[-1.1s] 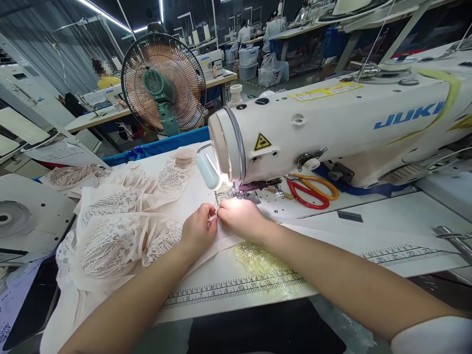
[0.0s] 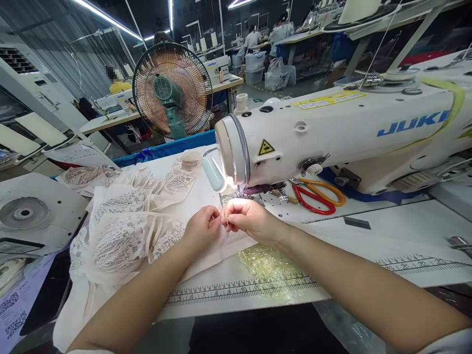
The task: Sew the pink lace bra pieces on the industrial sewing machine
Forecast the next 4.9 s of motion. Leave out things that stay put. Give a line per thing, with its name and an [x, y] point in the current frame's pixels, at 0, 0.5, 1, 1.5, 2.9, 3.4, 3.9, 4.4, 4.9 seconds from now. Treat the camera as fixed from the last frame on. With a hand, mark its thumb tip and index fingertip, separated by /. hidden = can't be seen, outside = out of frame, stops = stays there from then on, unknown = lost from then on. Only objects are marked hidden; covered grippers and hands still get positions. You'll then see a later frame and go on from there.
pink lace bra: [151, 246] [163, 262] [168, 249] [168, 260] [178, 266] [176, 263] [167, 256] [159, 250] [157, 259]
small flat grey blade: [357, 222] [357, 222] [357, 222] [357, 222] [357, 222] [357, 222] [357, 222] [357, 222] [207, 234]
left hand: [216, 218]/[217, 221] [214, 224]/[215, 228] [134, 179]/[128, 198] [191, 215]/[203, 201] [223, 227]/[208, 228] [209, 205]/[204, 214] [208, 213]/[207, 218] [195, 227]/[205, 227] [205, 257]/[202, 244]
right hand: [229, 222]/[227, 223] [227, 218]/[227, 223] [218, 228]/[232, 231] [222, 227]/[220, 231] [228, 227]/[223, 229] [226, 227]/[226, 229] [337, 225]/[332, 230] [358, 228]/[368, 229] [211, 235]/[210, 240]

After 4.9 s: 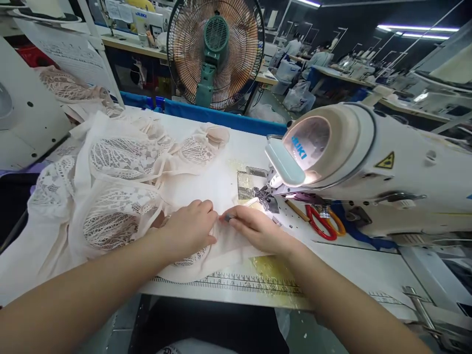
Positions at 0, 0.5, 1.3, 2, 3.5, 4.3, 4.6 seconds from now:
pink lace bra: [159, 224] [159, 221] [156, 218] [159, 220] [172, 212] [185, 217] [182, 220]
small flat grey blade: [228, 217] [219, 214] [221, 216] [254, 224] hidden hidden [358, 241]
left hand: [213, 239]/[211, 225] [207, 237]/[204, 229] [205, 232]/[204, 227] [209, 220]/[204, 222] [226, 194]/[219, 202] [248, 192]/[229, 206] [251, 196]/[230, 201]
right hand: [235, 220]/[231, 225] [228, 215]/[218, 214] [235, 219]/[227, 220] [261, 225]/[252, 227] [223, 220]/[227, 220] [226, 216]/[228, 217] [226, 216]/[229, 216]

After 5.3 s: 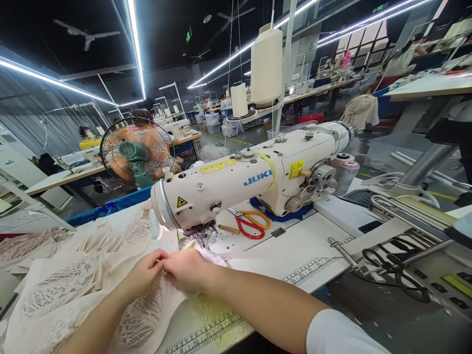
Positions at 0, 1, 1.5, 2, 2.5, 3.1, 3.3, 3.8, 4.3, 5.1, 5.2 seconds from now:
pink lace bra: [122, 315] [125, 317] [126, 321] [124, 325] [121, 324] [123, 321] [120, 334] [113, 335] [120, 336] stops
left hand: [168, 257]/[166, 263] [170, 267]/[156, 275] [169, 254]/[156, 269] [162, 255]/[150, 271] [159, 247]/[148, 261] [159, 258]/[154, 266] [159, 275]/[151, 285] [149, 285]/[152, 290] [161, 266]/[165, 262] [165, 269]/[165, 273] [166, 269]/[166, 276]
right hand: [168, 276]/[170, 276] [167, 283]/[167, 267] [166, 281]/[166, 262] [169, 269]/[173, 268] [175, 272]/[173, 269] [177, 265]/[175, 268] [177, 263]/[176, 267] [173, 264]/[177, 263] [172, 265]/[170, 264] stops

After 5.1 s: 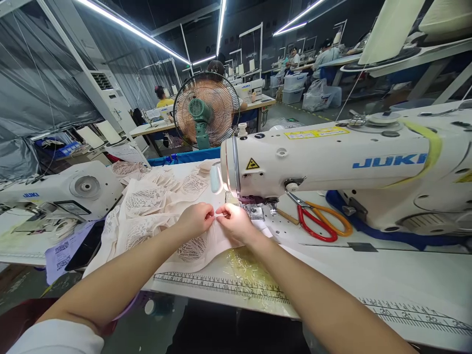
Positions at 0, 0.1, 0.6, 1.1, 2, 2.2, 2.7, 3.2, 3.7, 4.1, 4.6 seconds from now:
left hand: [211, 218]/[211, 221] [212, 218]/[211, 223] [210, 212]/[209, 214] [207, 205]/[199, 207] [207, 204]/[200, 211] [212, 214]/[207, 220] [220, 218]/[212, 224] [221, 220]/[205, 223] [218, 211]/[216, 223] [214, 218]/[210, 227] [217, 213]/[206, 220]
right hand: [219, 218]/[215, 214] [218, 217]/[215, 214] [218, 217]/[217, 217] [219, 221]/[217, 221] [214, 222]/[223, 226] [214, 217]/[224, 221] unknown

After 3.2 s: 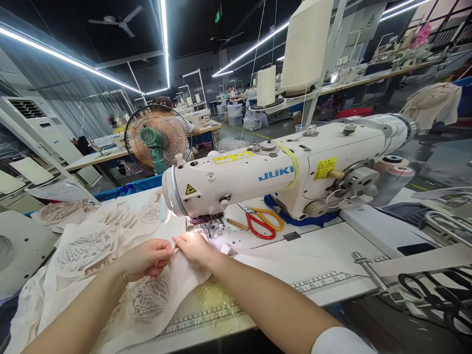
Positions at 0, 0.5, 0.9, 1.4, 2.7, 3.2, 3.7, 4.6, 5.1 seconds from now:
pink lace bra: [127, 300] [126, 297] [128, 304] [132, 299] [124, 301] [138, 300] [136, 304] [132, 312] [133, 311]
left hand: [176, 251]/[161, 259] [171, 242]/[173, 255] [173, 250]/[170, 261] [176, 244]/[164, 255] [56, 229]/[40, 238] unknown
right hand: [173, 239]/[179, 252] [170, 246]/[179, 258] [177, 260]/[178, 263] [177, 256]/[176, 262] [174, 249]/[179, 253] [176, 249]/[179, 259] unknown

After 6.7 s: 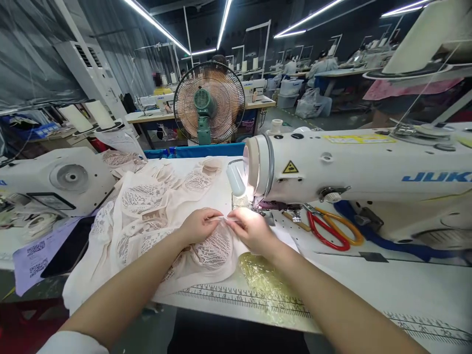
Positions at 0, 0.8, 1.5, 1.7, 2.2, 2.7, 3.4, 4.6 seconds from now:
left hand: [219, 221]/[222, 219] [216, 222]/[215, 229] [216, 222]/[215, 229] [216, 222]/[215, 228] [210, 223]/[208, 229] [209, 222]/[207, 230] [226, 225]/[225, 224] [219, 223]/[219, 225]
right hand: [228, 221]/[228, 223] [239, 220]/[236, 224] [236, 215]/[235, 223] [234, 218]/[232, 223] [237, 218]/[233, 216] [239, 212]/[235, 214] [228, 225]/[232, 223] [236, 211]/[232, 215]

